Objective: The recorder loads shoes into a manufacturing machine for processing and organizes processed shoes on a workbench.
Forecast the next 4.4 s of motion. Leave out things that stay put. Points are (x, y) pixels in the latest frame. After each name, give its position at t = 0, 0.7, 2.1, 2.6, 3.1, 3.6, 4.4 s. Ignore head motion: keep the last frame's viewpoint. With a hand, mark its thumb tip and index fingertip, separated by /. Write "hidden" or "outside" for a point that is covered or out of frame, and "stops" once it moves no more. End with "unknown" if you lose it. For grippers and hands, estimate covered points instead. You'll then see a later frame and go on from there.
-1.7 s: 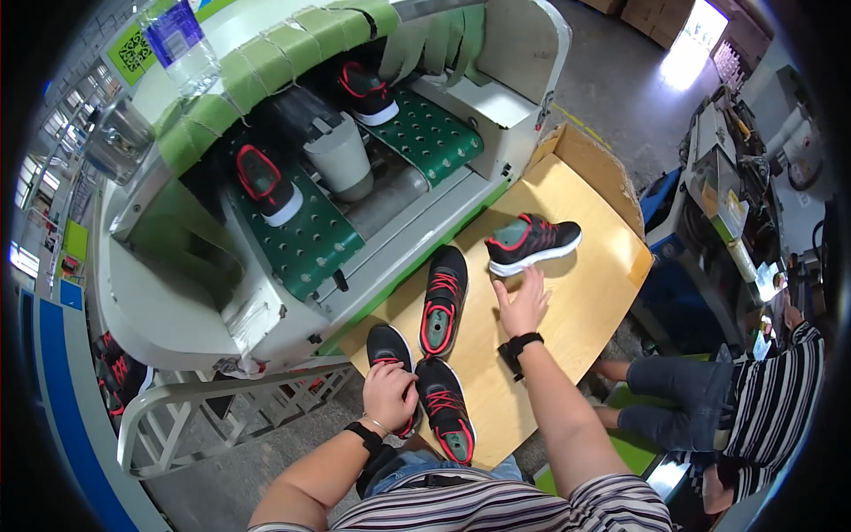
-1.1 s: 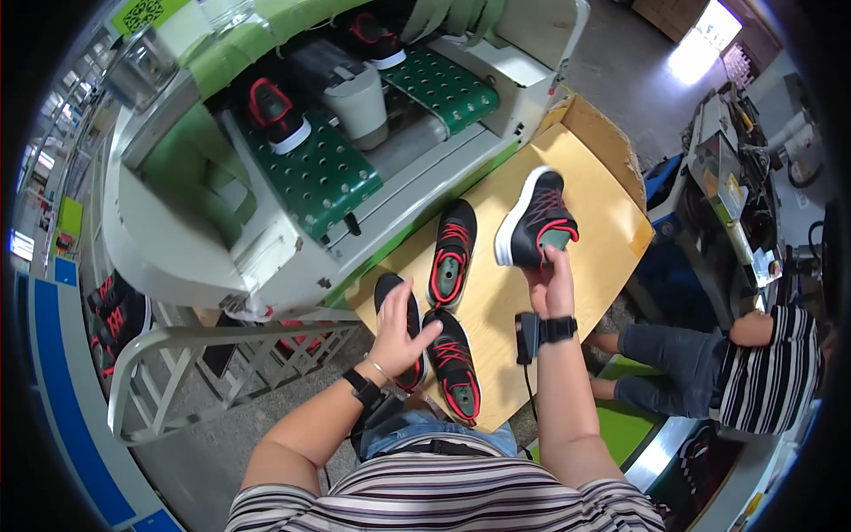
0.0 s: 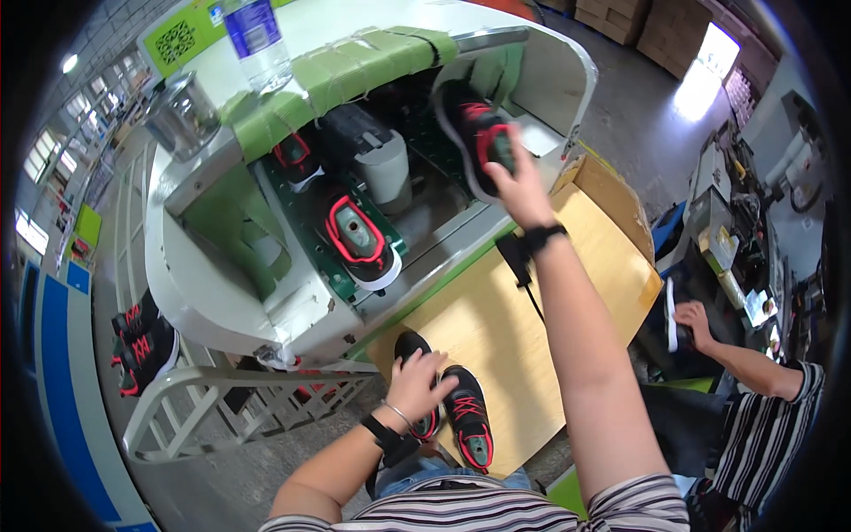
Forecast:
black sneaker with red laces: (476, 137) (447, 134) hidden hidden hidden hidden hidden
black sneaker with red laces: (468, 419) (468, 419) (465, 366) (463, 387) stops
black sneaker with red laces: hidden (525, 284) (525, 284) (510, 353) (504, 356) (503, 381) (503, 381)
left hand: (454, 380)/(441, 356) (451, 386)/(446, 372) (437, 364)/(433, 354) (429, 356)/(430, 345) (440, 351)/(433, 334) (449, 392)/(434, 373) (470, 487)/(470, 472)
right hand: (493, 162)/(510, 126) (529, 342)/(550, 315) (448, 379)/(478, 348) (505, 379)/(533, 363) (498, 398)/(509, 371) outside outside

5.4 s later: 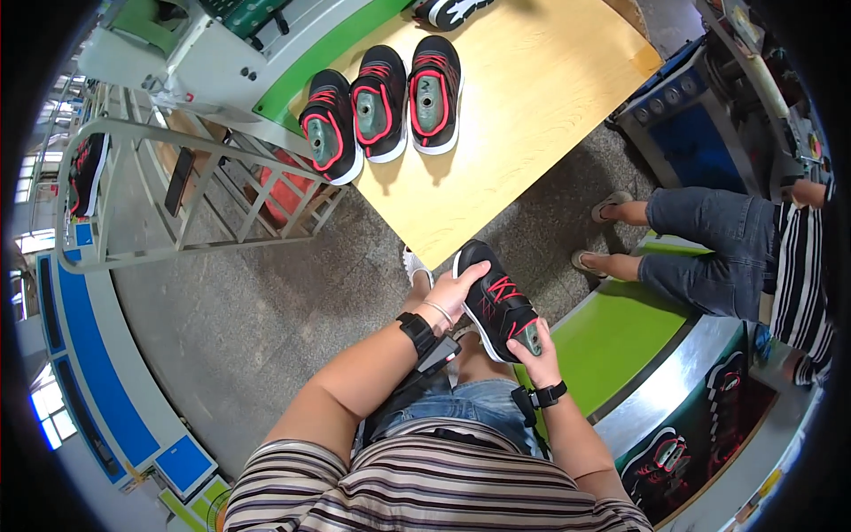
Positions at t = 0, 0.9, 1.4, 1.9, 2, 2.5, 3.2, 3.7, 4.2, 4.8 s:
black sneaker with red laces: (499, 302) (531, 289) (521, 291) (542, 267) (541, 262) (540, 257) (547, 237) (542, 256) (547, 240) (554, 266)
left hand: (485, 261)/(489, 265) (498, 271)/(513, 264) (488, 277)/(502, 258) (507, 276)/(514, 252) (507, 271)/(511, 250) (507, 265)/(512, 247) (505, 253)/(518, 235) (509, 261)/(516, 245) (505, 254)/(517, 240) (519, 300)/(504, 244)
right hand: (508, 345)/(526, 312) (561, 348)/(553, 297) (553, 346)/(545, 301) (575, 296)/(566, 255) (572, 278)/(565, 248) (570, 269)/(567, 241) (567, 226)/(575, 216) (572, 258)/(568, 236) (552, 227)/(583, 217) (606, 302)/(583, 249)

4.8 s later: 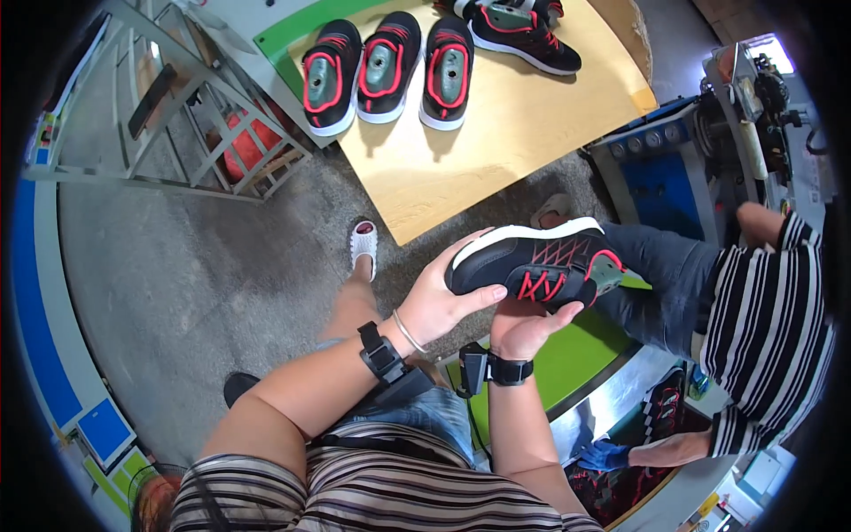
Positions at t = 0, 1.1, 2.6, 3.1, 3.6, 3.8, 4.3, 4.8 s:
black sneaker with red laces: (535, 266) (456, 167) (419, 207) (420, 207) (425, 203) (426, 195) (437, 182) (415, 99)
left hand: (502, 293)/(490, 234) (451, 208)/(417, 142) (409, 172)/(401, 146) (397, 169)/(414, 160) (396, 157)/(412, 159) (400, 151)/(415, 151) (419, 166)/(417, 141) outside/(434, 4)
right hand: (586, 308)/(563, 256) (458, 202)/(510, 154) (441, 199)/(449, 195) (424, 189)/(438, 175) (418, 160)/(418, 165) (431, 155)/(427, 163) (449, 136)/(439, 153) (478, 43)/(444, 63)

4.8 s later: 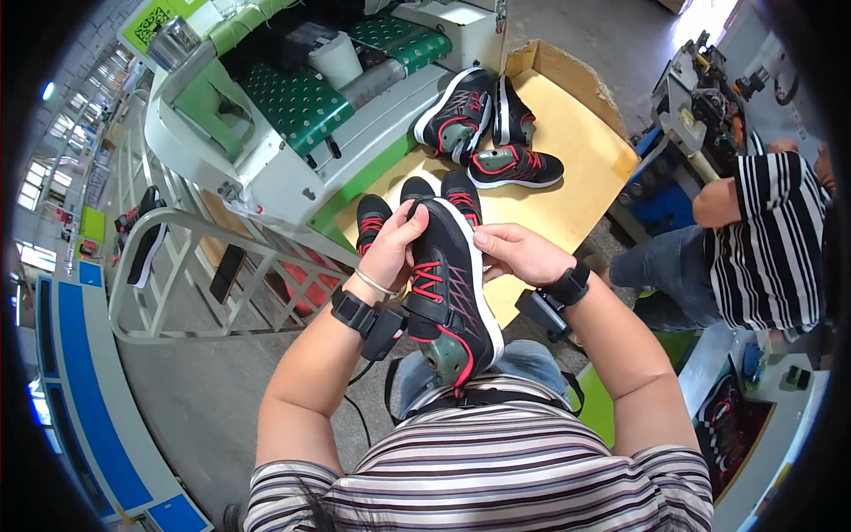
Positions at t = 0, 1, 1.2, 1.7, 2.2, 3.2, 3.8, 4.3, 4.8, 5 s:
black sneaker with red laces: (461, 199) (461, 199) (461, 199) (461, 199) (461, 199) (460, 217) (395, 29) (350, 21) stops
black sneaker with red laces: (449, 290) (470, 313) (467, 312) (461, 312) (446, 272) (358, 220) (280, 82) (272, 72) stops
black sneaker with red laces: hidden hidden hidden hidden hidden hidden hidden (499, 116) (510, 126) (416, 160)
left hand: (423, 207)/(440, 206) (430, 237)/(435, 237) (427, 238)/(430, 234) (445, 259)/(419, 234) (469, 340)/(423, 289) (363, 258)/(352, 232) (292, 78)/(289, 80) (345, 197)/(338, 177) (432, 246)/(402, 211) (473, 210)/(395, 162)
right hand: (478, 235)/(460, 250) (487, 270)/(488, 294) (486, 271)/(484, 294) (480, 273)/(471, 282) (459, 218)/(441, 223) (445, 256)/(467, 205) (405, 30)/outside (495, 71)/(509, 45) (511, 124)/(530, 107) (509, 163)/(512, 117)

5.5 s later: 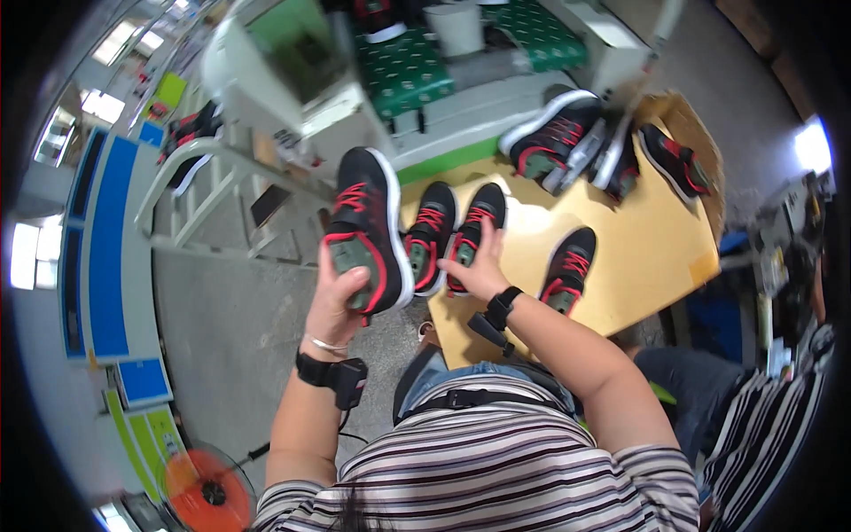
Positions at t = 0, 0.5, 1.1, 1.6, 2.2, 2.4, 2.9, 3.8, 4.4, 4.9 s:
black sneaker with red laces: (428, 239) (428, 239) (428, 239) (448, 244) stops
black sneaker with red laces: (475, 237) (537, 116) outside outside outside outside outside hidden hidden hidden
black sneaker with red laces: (568, 273) (568, 273) (568, 273) (568, 273) (557, 277) (525, 243) (427, 85) (403, 35) stops
black sneaker with red laces: (674, 164) (674, 164) (674, 164) (674, 164) (674, 164) (674, 164) (674, 164) (605, 268) (499, 246) (498, 242)
black sneaker with red laces: (366, 229) (405, 129) (410, 21) (410, 21) (410, 21) (410, 21) (410, 21) hidden hidden hidden
black sneaker with red laces: hidden hidden (657, 194) (651, 215) (609, 289) (617, 243) (554, 30) outside stops
black sneaker with red laces: hidden hidden hidden hidden hidden hidden hidden hidden (530, 193) (557, 228)
left hand: (363, 274)/(349, 227) (390, 147)/(389, 122) (412, 171)/(387, 130) (451, 276)/(415, 237) (547, 297)/(538, 255) (500, 254)/(509, 229) (421, 90)/(373, 67) (431, 230)/(398, 194) (506, 287)/(466, 237) (527, 282)/(473, 242)
right hand: (445, 264)/(489, 220) (573, 146)/(586, 103) (488, 207)/(487, 174) (629, 215)/(657, 219) (601, 313)/(623, 294) (617, 278)/(629, 252) (536, 43)/(559, 20) (597, 302)/(620, 294) (550, 275)/(560, 257) (579, 268)/(589, 233)

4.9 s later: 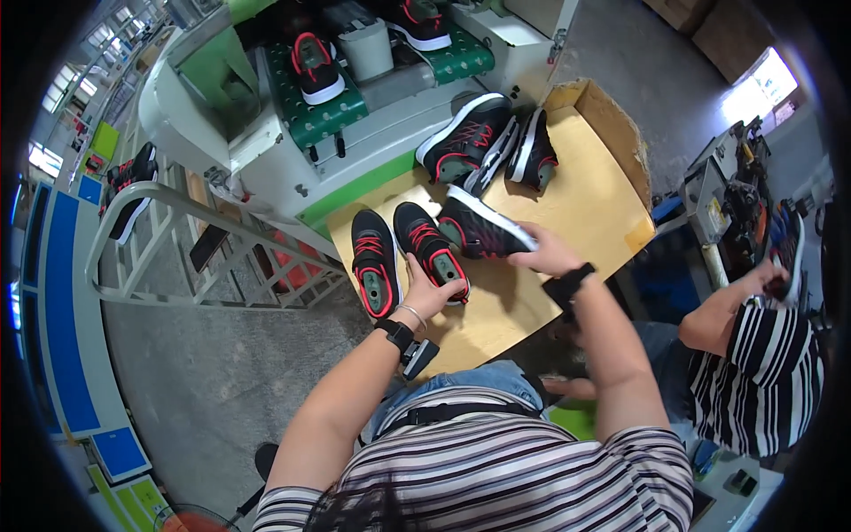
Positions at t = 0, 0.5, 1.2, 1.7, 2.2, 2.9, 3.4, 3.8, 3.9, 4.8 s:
black sneaker with red laces: (532, 149) (532, 149) (532, 149) (532, 149) (532, 149) (532, 149) (532, 149) (526, 153) (513, 176) (420, 300)
black sneaker with red laces: (429, 250) (425, 250) (367, 157) (337, 96) (320, 66) stops
black sneaker with red laces: (485, 226) (523, 208) (547, 226) (453, 44) (435, 26) (435, 26) (435, 26) (435, 26) (435, 26) hidden
black sneaker with red laces: hidden hidden hidden hidden (569, 122) (580, 134) (600, 171) (563, 251) (550, 269) (457, 273)
left hand: (465, 283)/(406, 255) (459, 278)/(401, 255) (338, 201)/(346, 163) (350, 103)/(296, 90) (322, 165)/(294, 142) (319, 334)/(303, 310) (520, 199)/(514, 168) (527, 181)/(506, 152) (508, 192)/(499, 178) (373, 279)/(334, 255)
right hand: (513, 260)/(517, 226) (561, 194)/(590, 178) (553, 247)/(575, 237) (458, 58)/(464, 26) (414, 270)/(405, 243) (557, 156)/(582, 143) (595, 201)/(612, 187) (549, 309)/(573, 286) (541, 325)/(562, 299) (484, 317)/(491, 290)

